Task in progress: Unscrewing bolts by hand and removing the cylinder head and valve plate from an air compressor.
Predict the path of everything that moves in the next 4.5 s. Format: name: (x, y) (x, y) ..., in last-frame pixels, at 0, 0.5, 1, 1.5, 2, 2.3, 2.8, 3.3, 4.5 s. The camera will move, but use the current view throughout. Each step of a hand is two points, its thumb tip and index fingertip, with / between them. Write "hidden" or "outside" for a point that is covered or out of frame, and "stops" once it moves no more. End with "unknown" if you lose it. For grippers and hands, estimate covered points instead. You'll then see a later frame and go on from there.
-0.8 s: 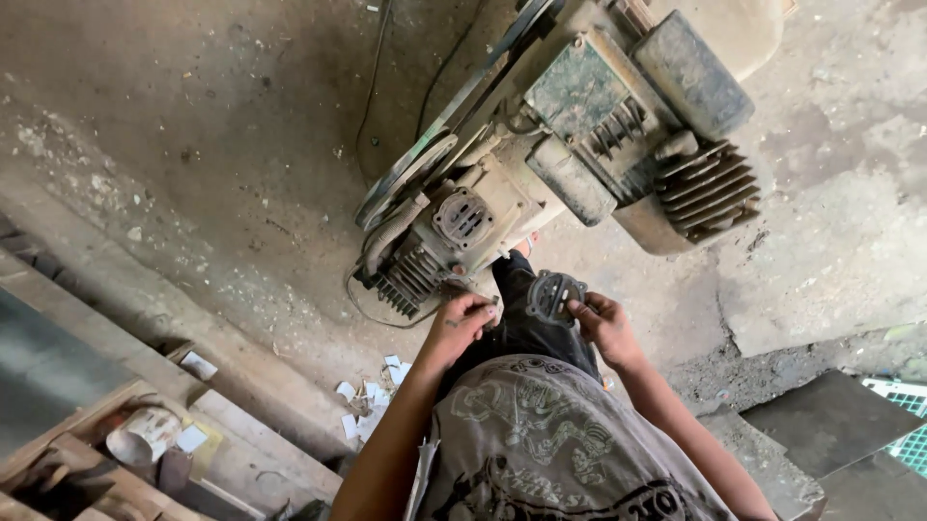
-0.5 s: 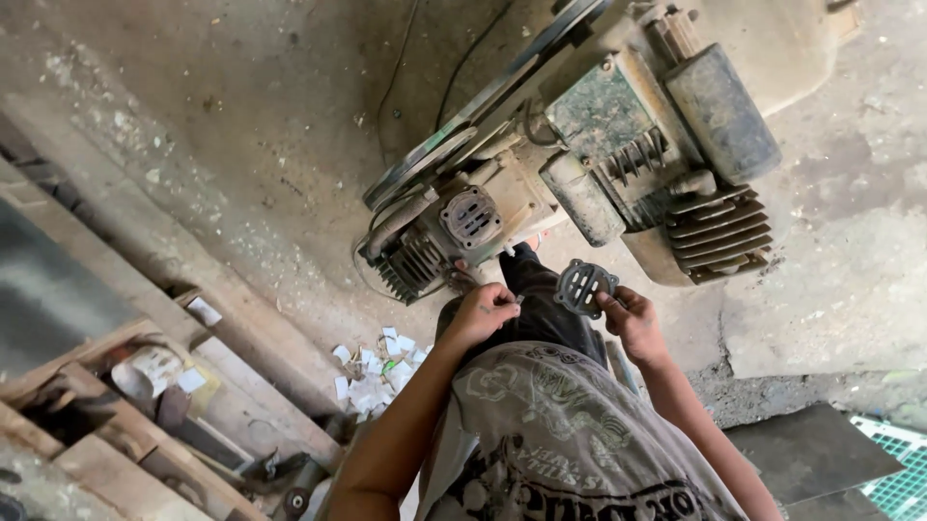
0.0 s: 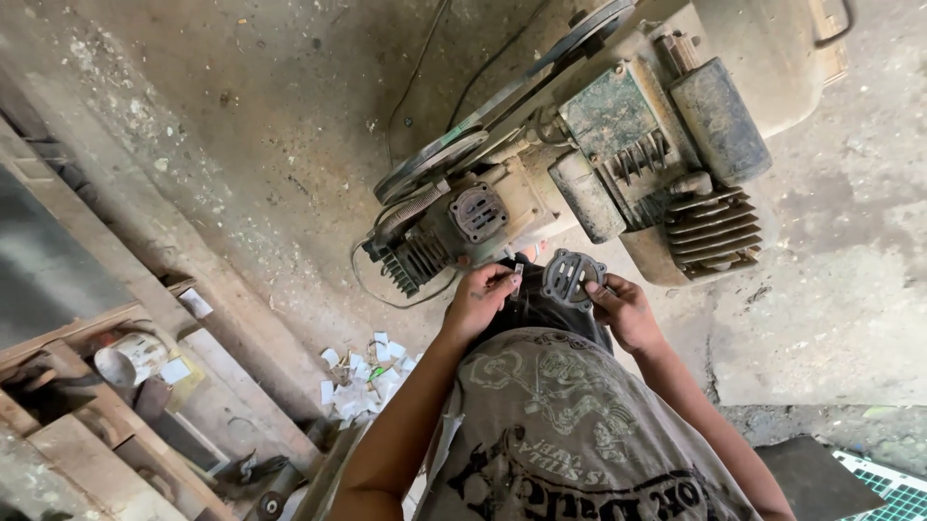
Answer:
round slotted metal valve plate: (574, 279) (530, 338) (478, 396) (518, 441) outside (505, 516) (490, 398) (484, 403) (442, 402)
small thin metal reed valve strip: (517, 279) (503, 341) (436, 410) (397, 440) (411, 438) (402, 441) (384, 425) (399, 419) hidden
left hand: (516, 276)/(515, 280) (498, 344)/(498, 341) (434, 415)/(433, 409) (392, 442)/(398, 440) (406, 442)/(411, 442) (393, 445)/(403, 443) (379, 434)/(388, 420) (414, 434)/(421, 424) (431, 412)/(427, 422)
right hand: (588, 283)/(591, 295) (545, 346)/(551, 368) (491, 401)/(502, 422) (507, 459)/(502, 447) outside/(463, 512) (489, 517)/(458, 505) (509, 412)/(503, 408) (498, 417)/(498, 418) (510, 428)/(504, 414)

